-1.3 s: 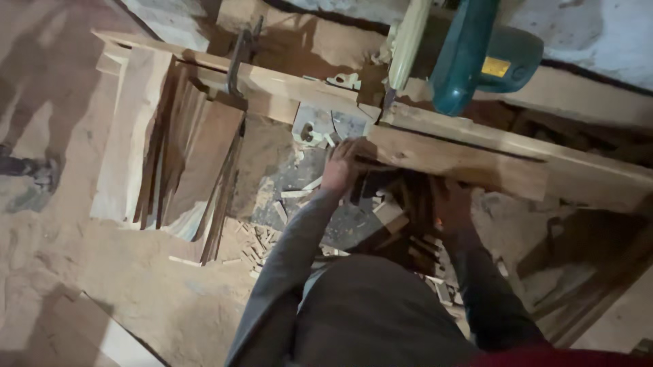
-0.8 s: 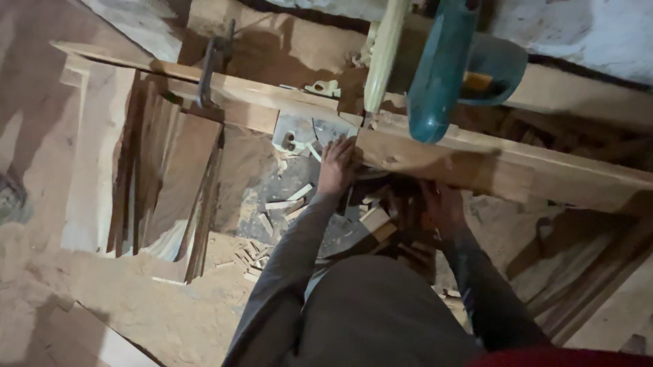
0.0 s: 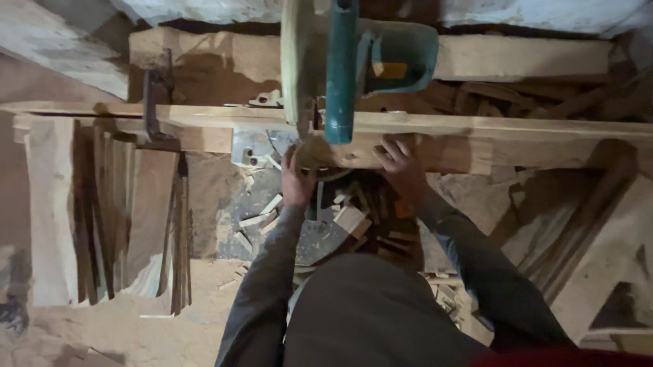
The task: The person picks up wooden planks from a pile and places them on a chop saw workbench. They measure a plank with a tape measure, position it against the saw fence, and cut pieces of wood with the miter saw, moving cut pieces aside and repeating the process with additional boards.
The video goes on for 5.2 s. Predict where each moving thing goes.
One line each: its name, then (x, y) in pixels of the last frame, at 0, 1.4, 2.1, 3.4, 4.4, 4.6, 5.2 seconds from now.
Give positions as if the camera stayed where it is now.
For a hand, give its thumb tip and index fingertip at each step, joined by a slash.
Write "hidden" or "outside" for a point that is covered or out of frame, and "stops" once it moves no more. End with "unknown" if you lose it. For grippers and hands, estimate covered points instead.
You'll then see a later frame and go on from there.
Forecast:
brown wooden plank with knots: (386, 152) (415, 153) (421, 167) (408, 137) (359, 182) (335, 162) (326, 146)
teal and cream miter saw: (342, 61) (353, 104) (355, 126) (337, 76) stops
left hand: (317, 162)/(302, 144) (355, 148)/(339, 122) (363, 182)/(346, 158) (334, 192)/(331, 184) (276, 209)/(272, 198) (262, 172)/(269, 166) (232, 163)/(244, 150)
right hand: (379, 168)/(376, 149) (383, 160)/(383, 148) (389, 175)/(384, 159) (414, 157)/(417, 150) (395, 192)/(387, 186) (370, 170)/(364, 161) (339, 169)/(350, 159)

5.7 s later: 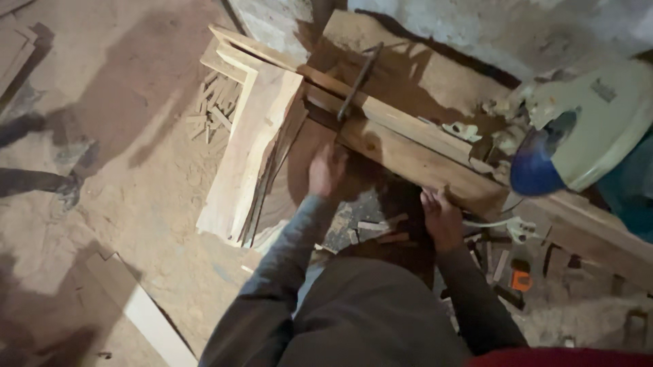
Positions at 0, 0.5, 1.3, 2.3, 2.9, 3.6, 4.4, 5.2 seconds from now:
brown wooden plank with knots: (423, 166) (421, 164) (443, 168) (452, 173) (445, 172) (442, 173) (443, 170) (364, 214)
teal and cream miter saw: (607, 143) (607, 143) (607, 143) outside (600, 195) (582, 199) (612, 187) (602, 124)
left hand: (346, 155)/(338, 144) (323, 158)/(315, 150) (397, 173)/(420, 155) (421, 176)/(433, 162) (417, 179)/(428, 168) (415, 178)/(427, 167) (419, 178)/(428, 163) (357, 219)/(362, 193)
right hand: (424, 196)/(428, 187) (429, 189)/(424, 182) (440, 195)/(426, 199) outside (609, 262)/(615, 243) (580, 265)/(585, 251) outside (450, 192)/(476, 188)

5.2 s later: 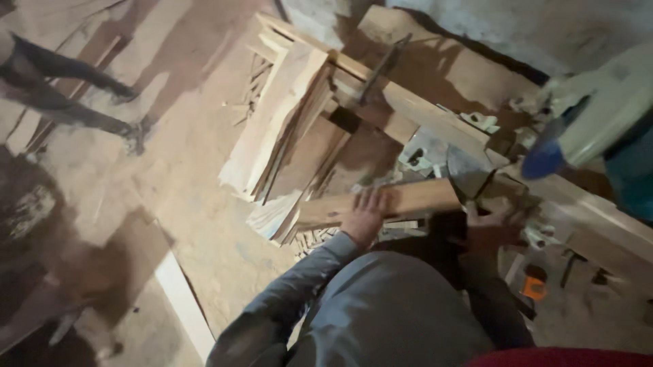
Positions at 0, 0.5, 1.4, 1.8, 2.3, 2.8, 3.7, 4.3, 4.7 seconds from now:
brown wooden plank with knots: (380, 202) (318, 163) (317, 171) stops
pale wooden plank: hidden hidden outside outside (637, 321) (610, 301) outside outside (605, 297)
left hand: (376, 216)/(383, 190) (316, 192)/(312, 169) (378, 256)/(378, 249) (467, 295)/(475, 289) (482, 279)/(488, 269) (453, 268)/(461, 258) (491, 283)/(506, 269) (474, 253)/(482, 255) (461, 235)/(474, 235)
right hand: (476, 201)/(505, 199) (500, 245)/(503, 243) outside outside (624, 325)/(617, 294) (638, 330)/(612, 283) outside/(637, 311) outside (626, 299)/(589, 287)

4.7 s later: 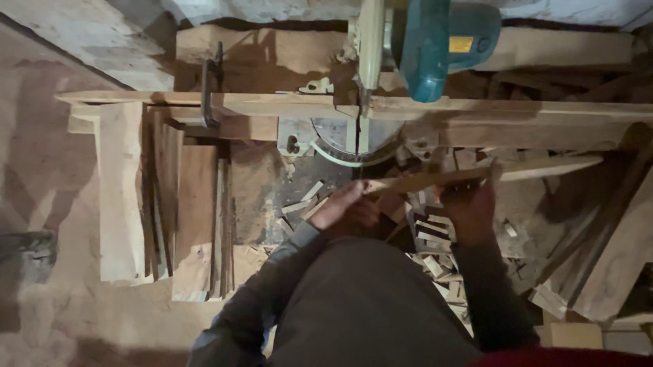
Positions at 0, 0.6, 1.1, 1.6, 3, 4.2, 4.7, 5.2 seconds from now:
pale wooden plank: (482, 173) (442, 170) (472, 154) (461, 138) (412, 159) (416, 146) (408, 142) (402, 132)
teal and cream miter saw: (420, 43) (420, 43) (420, 43) (420, 43) (420, 43) (420, 43) (420, 43) (387, 58)
left hand: (362, 192)/(374, 185) (344, 191)/(347, 190) (338, 197)/(334, 199) (369, 188)/(372, 168) (318, 178)/(320, 175) (340, 166)/(329, 147) (379, 117)/(365, 94) (377, 47)/(386, 39)
right hand: (498, 165)/(471, 172) (445, 180)/(441, 169) (453, 179)/(454, 171) (460, 177)/(467, 174) (505, 160)/(520, 151) (418, 177)/(429, 147) (400, 159)/(402, 141) (398, 157)/(400, 132)

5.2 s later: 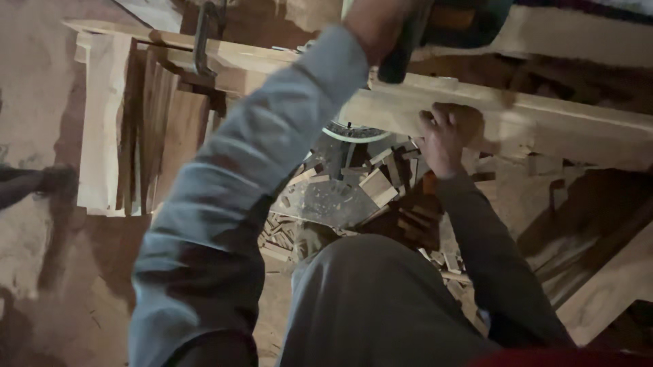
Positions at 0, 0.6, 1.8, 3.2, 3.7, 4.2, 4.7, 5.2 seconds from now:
pale wooden plank: (423, 114) (443, 133) (473, 119) (428, 131) (344, 110) (344, 110) (341, 109) (340, 107)
teal and cream miter saw: (418, 25) (398, 68) (401, 32) (418, 16) stops
left hand: (410, 11)/(422, 3) (383, 117)/(375, 90) (437, 50)/outside (346, 125)/(341, 113) (264, 109)/(263, 105) (275, 102)/(288, 103) (276, 106)/(279, 107) (274, 99)/(282, 103)
right hand: (414, 140)/(421, 113) (423, 128)/(426, 123) (426, 130)/(431, 106) (486, 162)/(497, 153) (396, 139)/(413, 122) (398, 142)/(406, 133) (395, 146)/(400, 142) (397, 149)/(415, 118)

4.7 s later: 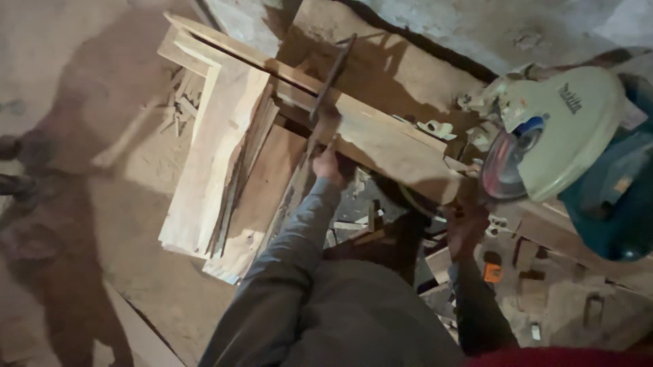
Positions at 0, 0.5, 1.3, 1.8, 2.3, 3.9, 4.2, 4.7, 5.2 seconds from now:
pale wooden plank: (401, 156) (398, 153) (407, 161) (401, 162) (402, 163) (378, 145) (372, 149) (362, 214) (349, 204)
teal and cream miter saw: (594, 153) (594, 153) (616, 170) (550, 186) (550, 194) (616, 167) stops
orange tape measure: (492, 272) (492, 272) (492, 272) hidden hidden hidden hidden (411, 249) (358, 213)
left hand: (335, 134)/(333, 133) (335, 127)/(338, 130) (394, 183)/(417, 151) (396, 187)/(416, 159) (394, 189)/(412, 160) (353, 134)/(358, 133) (342, 144)/(348, 134) (344, 217)/(345, 204) (342, 214)/(341, 195)
right hand: (446, 207)/(451, 204) (443, 207)/(468, 183) outside (580, 236)/(584, 216) (561, 243)/(570, 222) (517, 242)/(530, 232) (478, 241)/(493, 235) (410, 249)/(412, 233) (357, 219)/(358, 207)

